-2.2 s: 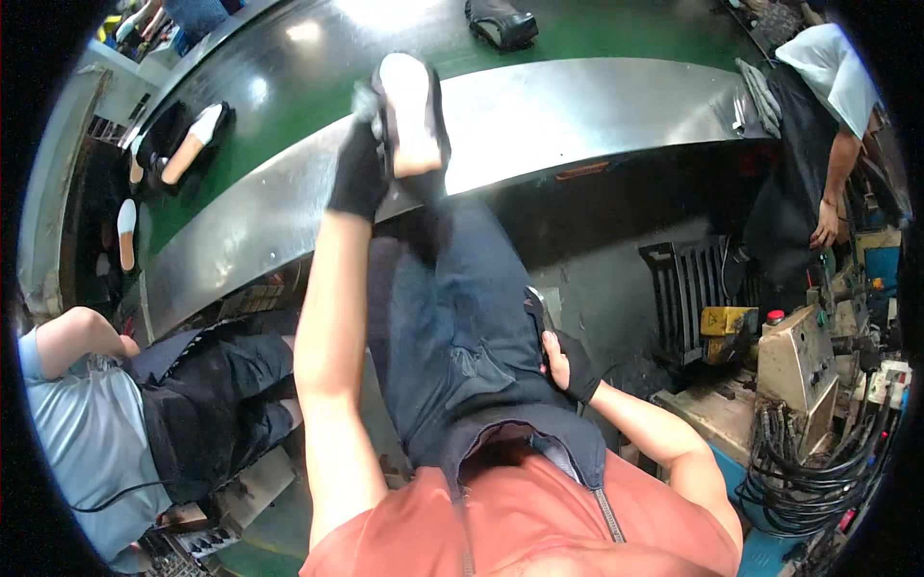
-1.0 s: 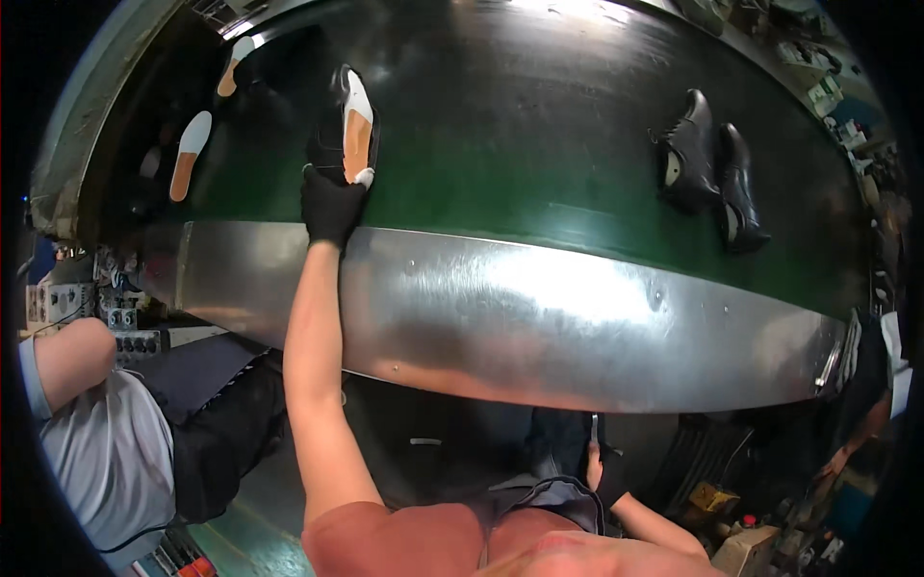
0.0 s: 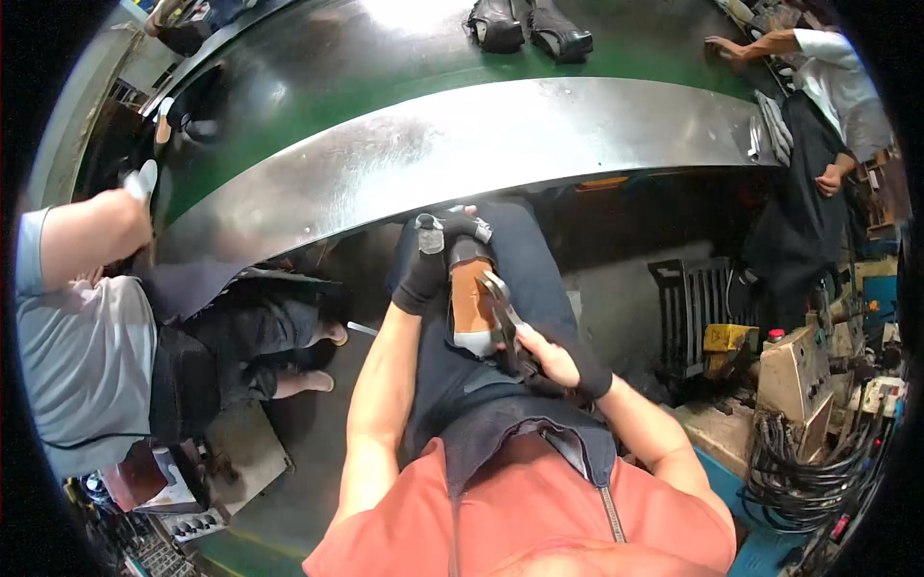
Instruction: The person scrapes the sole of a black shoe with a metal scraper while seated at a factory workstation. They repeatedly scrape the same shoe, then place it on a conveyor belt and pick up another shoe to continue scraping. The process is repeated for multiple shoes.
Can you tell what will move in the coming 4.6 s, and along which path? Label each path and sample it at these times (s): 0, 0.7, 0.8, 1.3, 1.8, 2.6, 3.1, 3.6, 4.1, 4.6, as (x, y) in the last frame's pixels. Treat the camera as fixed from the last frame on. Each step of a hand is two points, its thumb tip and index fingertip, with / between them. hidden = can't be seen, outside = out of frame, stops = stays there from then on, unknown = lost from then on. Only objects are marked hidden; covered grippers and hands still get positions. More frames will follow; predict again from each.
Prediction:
black shoe with white and tan sole: (471, 293) (474, 326) (470, 334) (453, 284) (477, 279) (478, 283) (478, 289) (476, 285) (468, 285) (443, 290)
metal plier-like scraper tool: (501, 310) (497, 320) (497, 321) (494, 328) (511, 278) (510, 331) (502, 342) (501, 326) (504, 339) (531, 338)
left hand: (438, 214)/(480, 234) (504, 411)/(470, 322) (510, 414)/(467, 322) (459, 310)/(456, 283) (498, 317)/(458, 287) (494, 311)/(458, 270) (461, 336)/(476, 329) (511, 369)/(468, 326) (503, 342)/(469, 323) (472, 363)/(443, 318)
right hand: (522, 329)/(502, 348) (528, 431)/(521, 414) (536, 436)/(534, 415) (514, 358)/(528, 361) (528, 288)/(553, 292) (520, 334)/(517, 318) (522, 352)/(538, 347) (519, 336)/(531, 330) (519, 357)/(537, 340) (552, 348)/(561, 341)

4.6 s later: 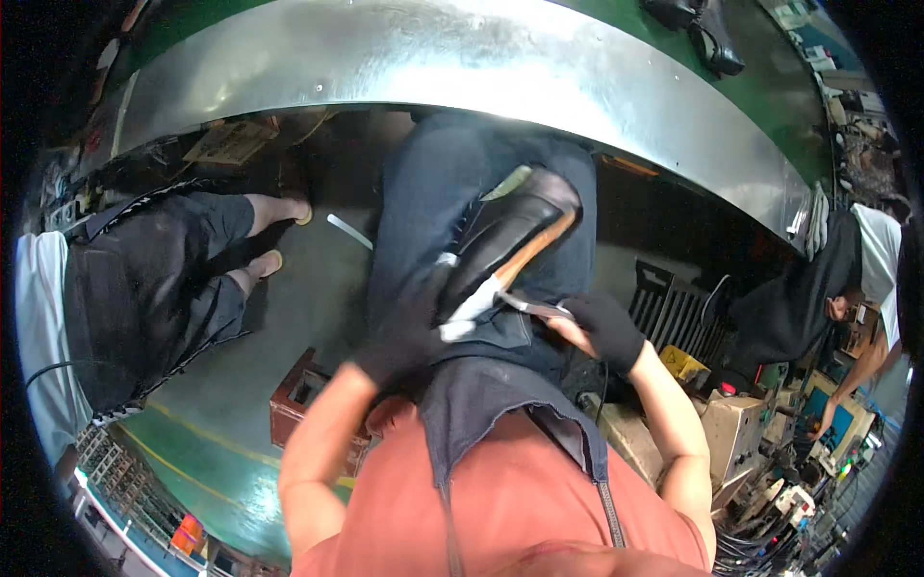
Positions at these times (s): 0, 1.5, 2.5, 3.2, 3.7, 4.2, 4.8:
black shoe with white and tan sole: (505, 248) (477, 202) (470, 218) (481, 219) (473, 212) (466, 96) outside
metal plier-like scraper tool: (531, 306) (507, 289) (532, 263) (546, 259) (528, 286) (529, 275) (503, 244)
left hand: (463, 316)/(450, 255) (481, 222)/(478, 200) (474, 209)/(489, 207) (497, 256)/(500, 233) (513, 287)/(493, 197) (522, 51)/(528, 51) outside
right hand: (552, 328)/(561, 321) (532, 314)/(539, 299) (559, 298)/(563, 291) (571, 281)/(581, 276) (548, 315)/(557, 303) (536, 299)/(523, 316) (515, 263)/(507, 279)

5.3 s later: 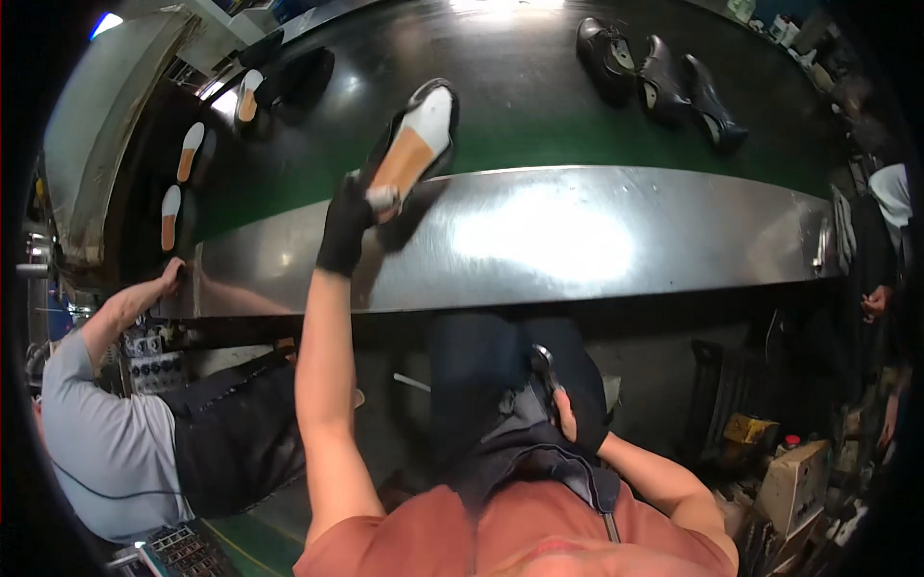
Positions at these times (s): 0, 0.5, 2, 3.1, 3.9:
black shoe with white and tan sole: (413, 147) (476, 468) (507, 459) (516, 397) (513, 394)
metal plier-like scraper tool: (547, 375) (592, 427) hidden (550, 397) (522, 440)
left hand: (389, 191)/(389, 180) (486, 405)/(484, 370) (476, 395)/(508, 380) (504, 375)/(483, 351) (495, 422)/(503, 409)
right hand: (560, 392)/(553, 408) (591, 452)/(572, 463) (537, 503)/(535, 473) (566, 411)/(594, 407) (543, 452)/(559, 441)

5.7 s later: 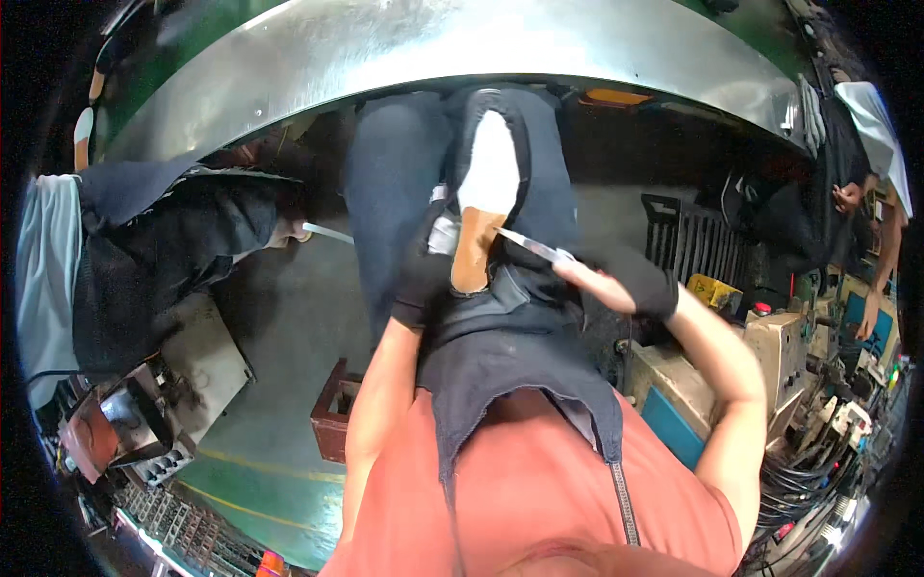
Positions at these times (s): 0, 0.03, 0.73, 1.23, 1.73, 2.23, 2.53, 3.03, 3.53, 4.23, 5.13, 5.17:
black shoe with white and tan sole: (487, 190) (491, 190) (465, 176) (453, 184) (469, 186) (467, 186) (458, 188) (465, 187) (472, 193) (464, 59) outside outside
metal plier-like scraper tool: (534, 247) (530, 242) (519, 217) (451, 321) (498, 216) (519, 210) (481, 233) (499, 185) (509, 180) (556, 201) (511, 158) (512, 158)
left hand: (469, 242)/(446, 205) (481, 246)/(452, 204) (461, 205)/(429, 174) (429, 217)/(420, 177) (491, 245)/(424, 181) (464, 194)/(423, 160) (429, 180)/(444, 188) (483, 218)/(451, 163) (497, 244)/(448, 168) (488, 7)/outside (392, 232)/(379, 242) (390, 232)/(378, 242)
right hand: (558, 274)/(561, 281) (554, 264)/(561, 272) (543, 234)/(555, 231) (491, 305)/(505, 287) (531, 232)/(560, 224) (550, 230)/(567, 224) (519, 263)/(534, 251) (512, 237)/(537, 219) (525, 217)/(542, 214) (564, 208)/(534, 234) (520, 142)/(505, 183) (520, 142)/(505, 182)

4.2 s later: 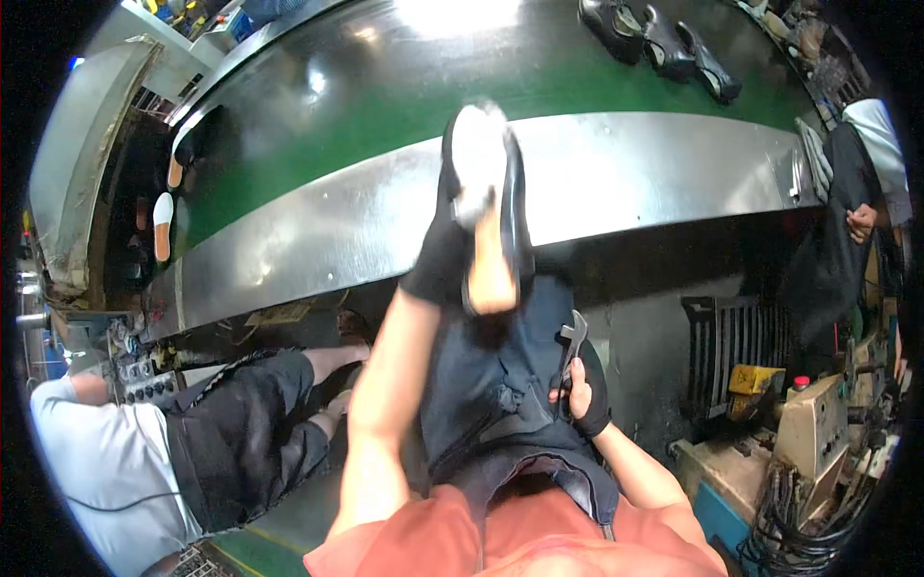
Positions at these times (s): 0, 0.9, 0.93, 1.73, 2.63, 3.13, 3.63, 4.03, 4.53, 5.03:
black shoe with white and tan sole: (485, 206) (558, 16) stops
metal plier-like scraper tool: (572, 351) (532, 308) (533, 309) (505, 325) hidden hidden hidden hidden hidden (504, 337)
left hand: (474, 199)/(477, 177) (429, 383)/(419, 388) (427, 383)/(419, 387) (428, 375)/(425, 382) (423, 379)/(412, 388) (425, 380)/(416, 384) (423, 377)/(414, 385) (424, 379)/(414, 386) (429, 377)/(414, 387) (436, 378)/(421, 386)
right hand: (578, 357)/(553, 381) (539, 293)/(529, 332) (539, 293)/(528, 331) (500, 342)/(513, 351) (296, 567)/(293, 553) (303, 576)/(302, 562) (307, 574)/(307, 559) (307, 567)/(306, 549) (324, 560)/(330, 538) (509, 351)/(520, 361)

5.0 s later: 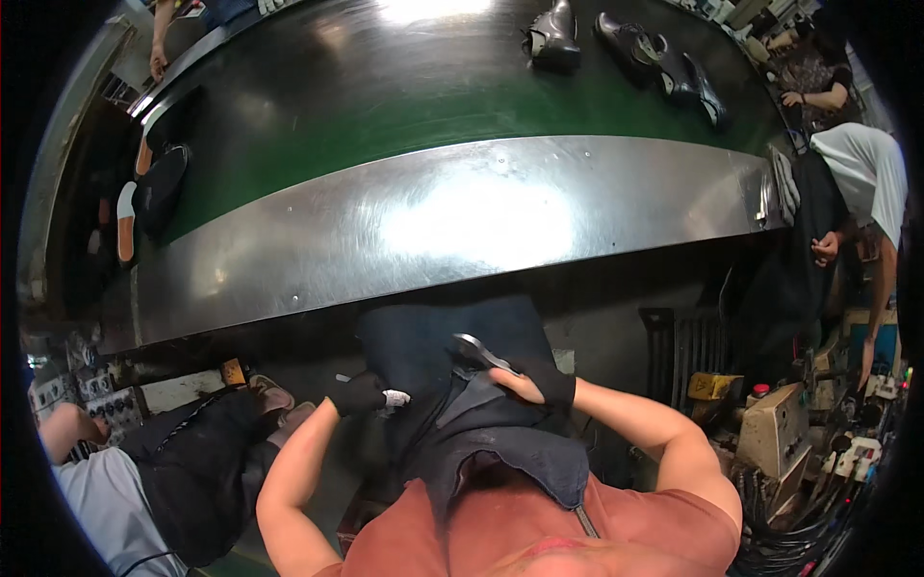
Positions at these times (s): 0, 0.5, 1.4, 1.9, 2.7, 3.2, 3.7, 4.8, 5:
right hand: (491, 370)/(499, 380) (504, 352)/(506, 376) stops

